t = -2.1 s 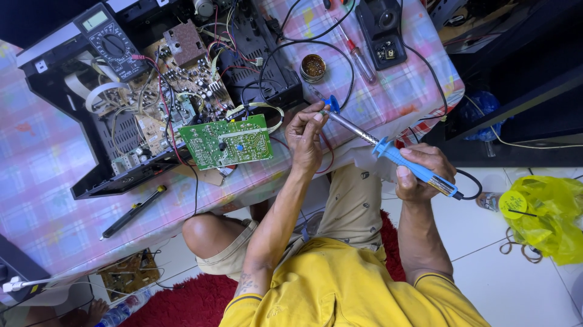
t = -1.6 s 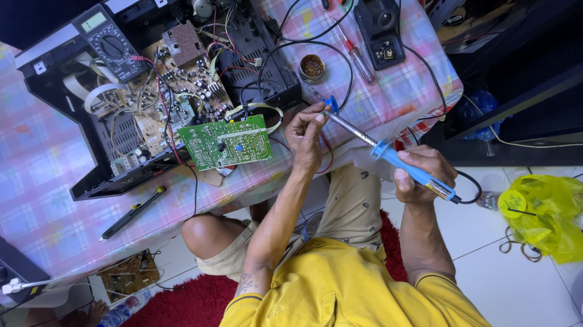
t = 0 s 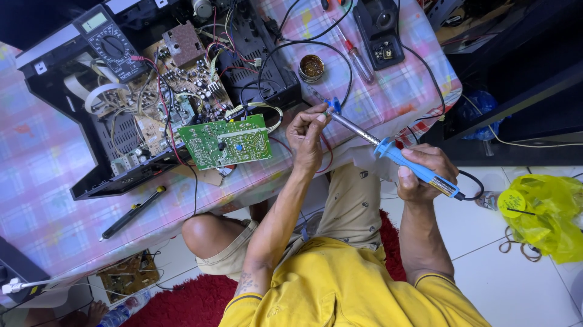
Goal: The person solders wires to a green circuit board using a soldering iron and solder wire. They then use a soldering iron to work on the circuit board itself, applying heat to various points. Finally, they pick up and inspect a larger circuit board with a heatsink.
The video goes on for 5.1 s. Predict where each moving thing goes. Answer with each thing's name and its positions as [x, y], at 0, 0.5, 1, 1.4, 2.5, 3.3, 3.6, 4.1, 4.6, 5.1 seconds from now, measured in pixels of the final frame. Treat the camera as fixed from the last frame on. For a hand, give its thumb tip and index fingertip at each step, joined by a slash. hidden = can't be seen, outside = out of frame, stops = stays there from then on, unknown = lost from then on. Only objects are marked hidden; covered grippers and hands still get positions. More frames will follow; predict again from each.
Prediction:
blue-handled soldering iron: [391, 152] [404, 149] [406, 134] [400, 125] [401, 128] [407, 146] [404, 147] [409, 152] [433, 63] [417, 35]
small green electronic component: [325, 114] [324, 112] [322, 108] [333, 108] [338, 111] [335, 111] [335, 111] [328, 108] [323, 119] [320, 131]
left hand: [324, 115]/[323, 116] [321, 114]/[321, 115] [318, 107]/[318, 105] [331, 111]/[330, 110] [337, 116]/[336, 112] [331, 114]/[333, 119] [332, 114]/[332, 119] [326, 113]/[329, 116] [320, 122]/[321, 125] [315, 134]/[315, 136]
right hand: [403, 169]/[406, 157] [424, 165]/[426, 154] [428, 138]/[422, 129] [420, 124]/[413, 130] [423, 127]/[415, 131] [429, 155]/[426, 147] [423, 160]/[424, 150] [424, 165]/[428, 154] [438, 73]/[439, 59] [423, 36]/[420, 28]

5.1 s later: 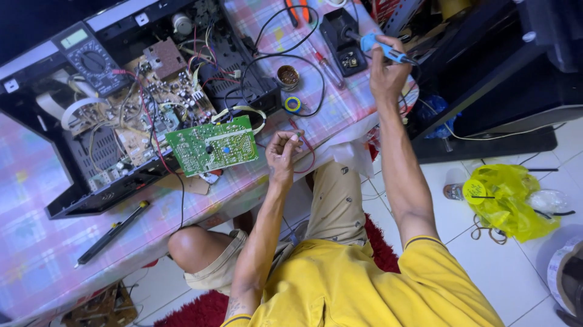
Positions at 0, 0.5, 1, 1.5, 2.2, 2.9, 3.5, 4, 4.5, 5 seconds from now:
blue-handled soldering iron: [373, 45] [376, 52] [371, 59] stops
small green electronic component: [299, 134] [310, 141] [299, 143] [305, 138] [282, 158] [291, 168] [240, 189] [211, 179] [214, 179] [220, 166]
left hand: [295, 136]/[295, 139] [305, 141]/[307, 142] [295, 144]/[296, 145] [301, 136]/[302, 138] [280, 161]/[282, 159] [296, 172]/[288, 166] [238, 191]/[234, 190] [210, 183]/[207, 177] [214, 184]/[210, 179] [221, 170]/[224, 170]
right hand: [378, 45]/[375, 39] [376, 50]/[379, 46] [351, 91]/[359, 84] [308, 144]/[306, 129] [288, 159]/[284, 153] [294, 166]/[291, 162] [270, 173]/[259, 177] [252, 194]/[244, 184] [263, 164]/[259, 129] [383, 79]/[377, 75]

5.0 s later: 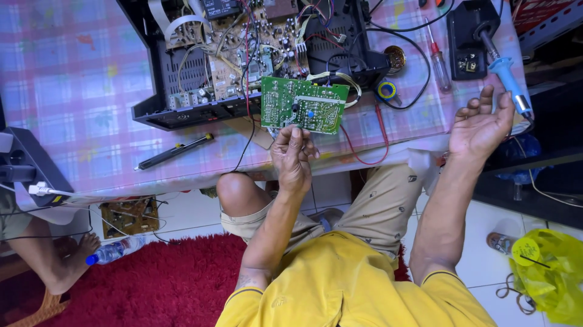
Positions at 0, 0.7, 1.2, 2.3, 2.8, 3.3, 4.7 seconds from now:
blue-handled soldering iron: [502, 68] [505, 80] [415, 182] [396, 178] [403, 185] [452, 172] [508, 148]
small green electronic component: [298, 127] [313, 127] [321, 131] [327, 134] [326, 134] [367, 151] [409, 99]
left hand: [297, 131]/[299, 132] [309, 131]/[311, 130] [320, 130]/[320, 130] [325, 137]/[323, 134] [325, 136]/[324, 133] [364, 151]/[365, 151] [407, 103]/[400, 95]
right hand: [508, 96]/[499, 89] [521, 96]/[519, 79] [418, 189]/[427, 176] [400, 184]/[405, 172] [403, 194]/[412, 181] [463, 179]/[471, 170] [523, 152]/[523, 145]

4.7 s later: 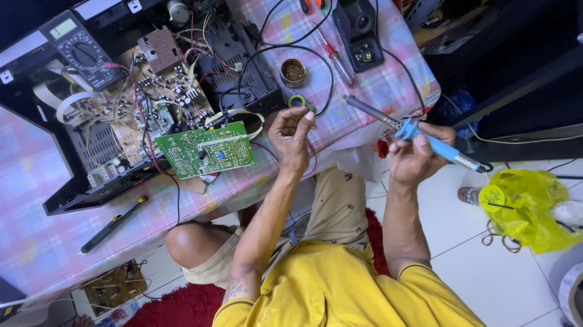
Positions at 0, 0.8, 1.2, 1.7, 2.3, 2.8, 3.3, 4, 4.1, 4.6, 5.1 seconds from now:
blue-handled soldering iron: [412, 132] [398, 153] [396, 152] [390, 151] [394, 144] [409, 64] [402, 30] [388, 50] stops
small green electronic component: [312, 110] [319, 119] [318, 119] [316, 119] [310, 116] [295, 164] [234, 196] [231, 200] [234, 200] [264, 187] [276, 182]
left hand: [312, 114]/[304, 109] [320, 124]/[313, 118] [318, 124]/[312, 118] [314, 121]/[310, 117] [309, 122]/[305, 118] [294, 170]/[290, 168] [232, 201]/[227, 201] [231, 204]/[228, 203] [234, 203]/[230, 202] [263, 191]/[259, 189] [273, 185]/[270, 184]
right hand: [425, 132]/[425, 124] [407, 154]/[409, 146] [404, 154]/[406, 147] [397, 155]/[400, 148] [400, 148]/[402, 140] [412, 66]/[413, 60] [407, 26]/[407, 23] [367, 79]/[371, 67] [346, 105]/[356, 93] [288, 168]/[295, 163] [288, 161]/[292, 157]

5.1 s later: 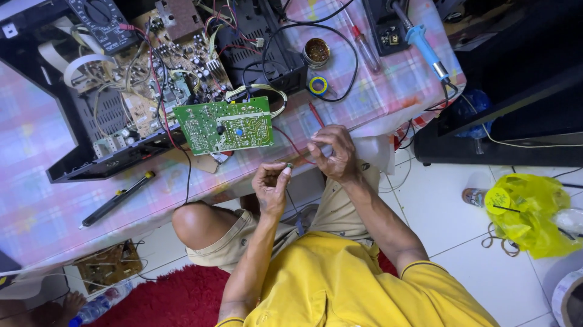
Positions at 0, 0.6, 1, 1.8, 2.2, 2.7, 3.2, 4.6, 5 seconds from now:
small green electronic component: [290, 165] [264, 168] [126, 128] [163, 127] [175, 144] [182, 141] [181, 143] [173, 145] [174, 168]
left hand: [287, 168]/[283, 167] [264, 171]/[259, 166] [127, 134]/[117, 135] [166, 132]/[159, 126] [180, 148]/[170, 144] [185, 144]/[176, 140] [185, 146]/[175, 143] [180, 151]/[157, 152] [177, 171]/[173, 171]
right hand: [307, 144]/[311, 139] [283, 163]/[288, 149] [202, 118]/[201, 96] [232, 154]/[186, 95] [226, 157]/[187, 92] [232, 158]/[194, 92] [233, 158]/[200, 88] [242, 149]/[215, 74] [246, 91]/[252, 83]

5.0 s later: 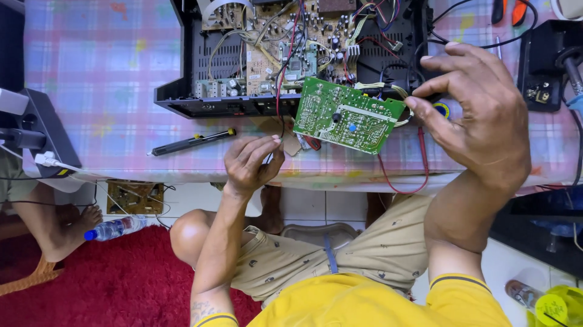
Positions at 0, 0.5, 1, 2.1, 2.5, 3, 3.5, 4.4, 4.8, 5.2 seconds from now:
blue-handled soldering iron: [578, 102] [578, 102] [578, 102] [578, 102] [578, 102] [578, 102] [578, 102] outside outside [434, 135]
blue and yellow solder wire spool: [441, 111] [441, 111] [441, 111] [435, 113] [488, 101] [317, 162] [313, 178] [267, 129] [269, 131] [275, 133]
small green electronic component: [280, 142] [276, 146] hidden hidden [252, 135] [252, 135] [252, 135] hidden hidden hidden
left hand: [278, 145]/[278, 144] [272, 148]/[274, 146] [254, 148]/[257, 146] [345, 164]/[338, 162] [367, 187]/[365, 182] [318, 168]/[327, 145] [330, 173]/[327, 168] [287, 118]/[283, 119] [285, 122]/[278, 119] [288, 124]/[283, 122]
right hand: [409, 96]/[422, 90] [401, 96]/[410, 91] [401, 104]/[410, 76] [440, 129]/[437, 121] [497, 112]/[495, 109] [330, 176]/[329, 159] [329, 161]/[324, 157] outside outside [447, 149]/[458, 131]

